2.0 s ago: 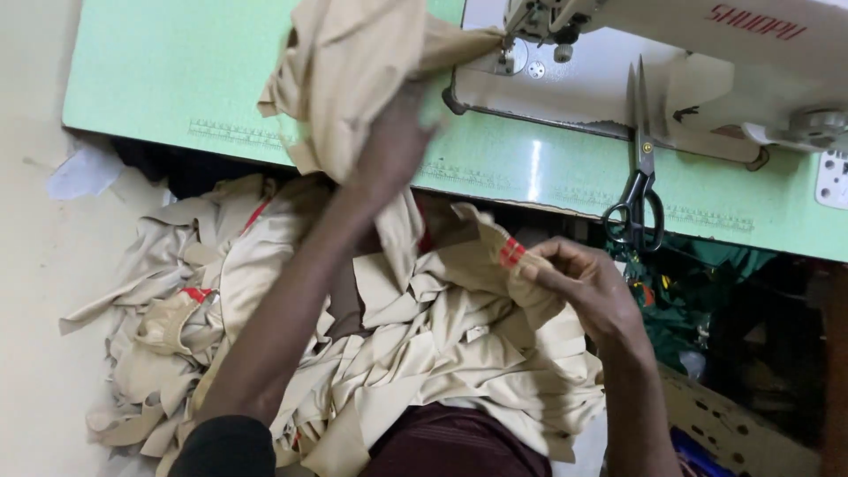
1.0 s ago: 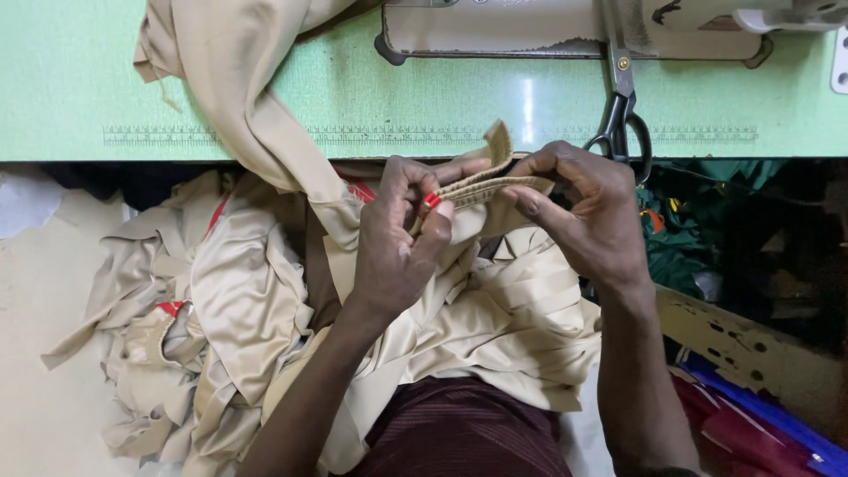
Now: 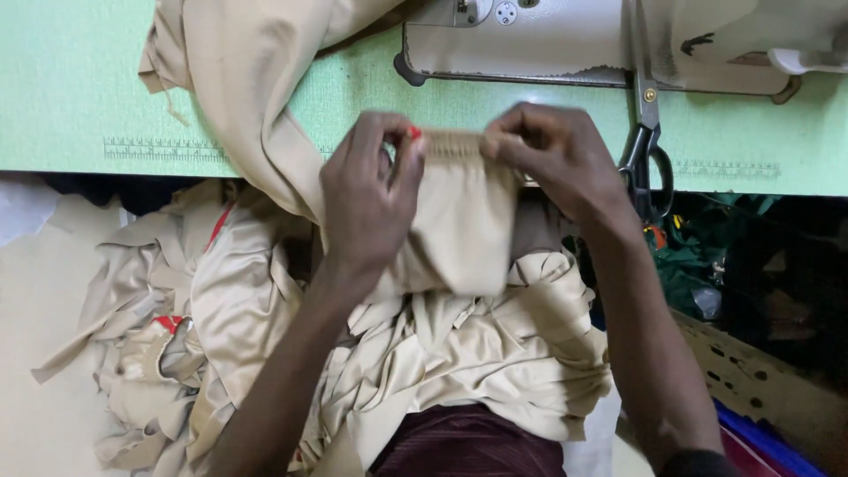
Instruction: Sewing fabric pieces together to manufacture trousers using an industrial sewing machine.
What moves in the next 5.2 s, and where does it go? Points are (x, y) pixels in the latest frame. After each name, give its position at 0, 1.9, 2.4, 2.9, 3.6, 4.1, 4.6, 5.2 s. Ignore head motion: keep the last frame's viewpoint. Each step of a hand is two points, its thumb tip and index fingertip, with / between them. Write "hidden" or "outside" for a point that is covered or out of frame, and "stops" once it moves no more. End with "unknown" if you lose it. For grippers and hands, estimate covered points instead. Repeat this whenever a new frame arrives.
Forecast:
beige trousers with red stripes: (424, 232) (376, 160) (377, 123) (368, 237) (423, 299) (394, 322) (404, 292) (404, 246)
left hand: (419, 146)/(410, 141) (450, 15)/(462, 7) unknown
right hand: (492, 147)/(492, 153) (560, 97)/(558, 109) (475, 81)/(500, 88) (402, 286)/(418, 312) (507, 320)/(495, 320) (467, 323)/(468, 313) (470, 296)/(463, 297) (448, 294)/(451, 303)

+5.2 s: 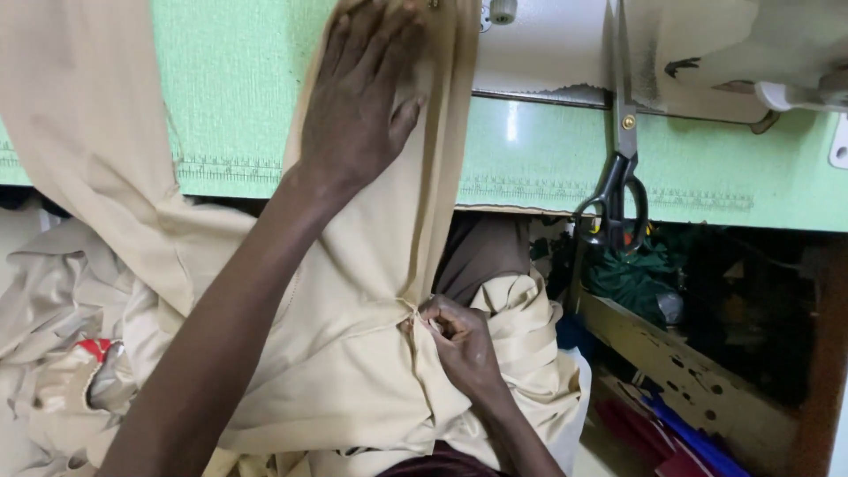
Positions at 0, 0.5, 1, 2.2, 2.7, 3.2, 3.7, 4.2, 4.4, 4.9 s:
beige trousers with red stripes: (364, 272) (362, 209) (356, 154) (363, 219) (319, 188) (376, 211) (323, 184) (381, 208) (386, 214) (319, 190)
right hand: (413, 320)/(416, 330) (454, 212)/(444, 219) (461, 115)/(449, 140) (529, 315)/(511, 292) (579, 273)/(593, 259) (469, 278)/(475, 254) (461, 303)/(467, 289) (526, 287)/(534, 303) (527, 265)/(536, 245) (520, 284)/(521, 274)

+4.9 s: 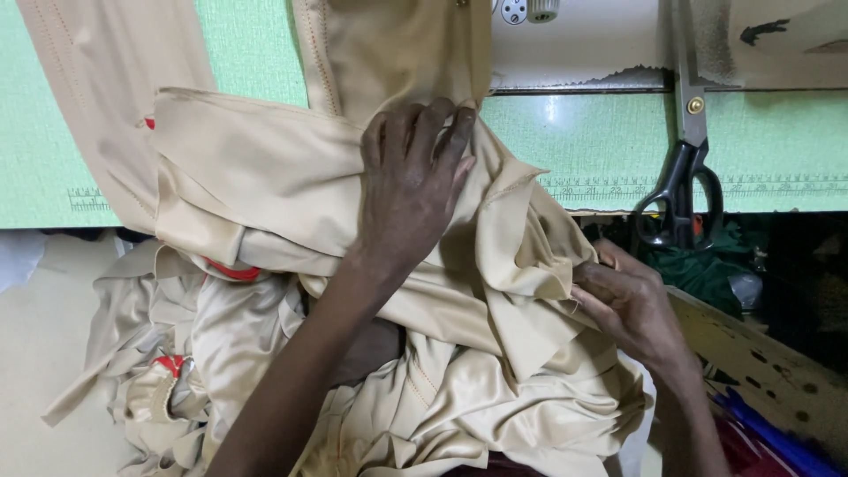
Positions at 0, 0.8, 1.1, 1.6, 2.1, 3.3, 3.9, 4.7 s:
beige trousers with red stripes: (358, 212) (344, 148) (360, 141) (304, 142) (302, 100) (309, 125) (305, 124) (298, 141)
left hand: (470, 156)/(466, 105) (475, 78)/(481, 27) (441, 8)/(445, 1) (246, 104)/(207, 61) (316, 98)/(284, 110) (287, 69)/(244, 53) (470, 96)/(472, 46) (474, 83)/(468, 19)
right hand: (572, 293)/(572, 281) (567, 259)/(557, 235) (506, 253)/(506, 274) (522, 262)/(505, 246) (506, 270)/(488, 239) (479, 254)/(487, 263) (466, 257)/(496, 287) (480, 265)/(507, 302)

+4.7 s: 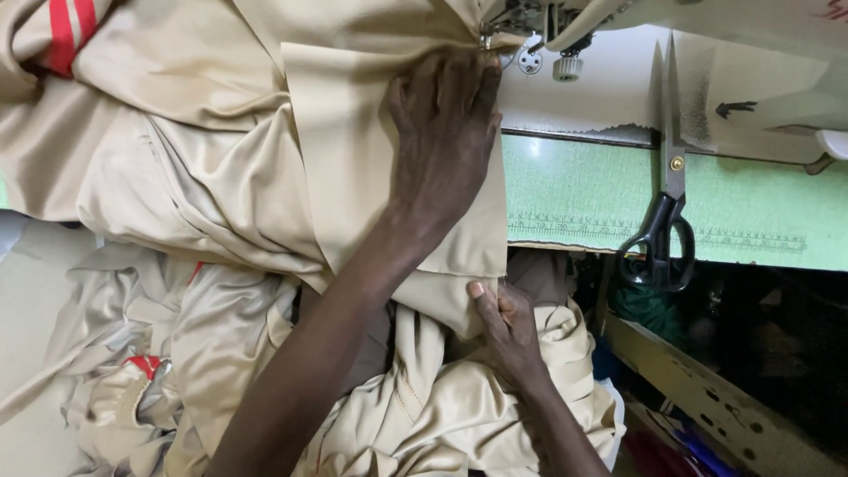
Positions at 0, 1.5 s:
left hand: (488, 118)/(491, 62) (482, 214)/(485, 170)
right hand: (477, 287)/(500, 324) (460, 272)/(461, 314)

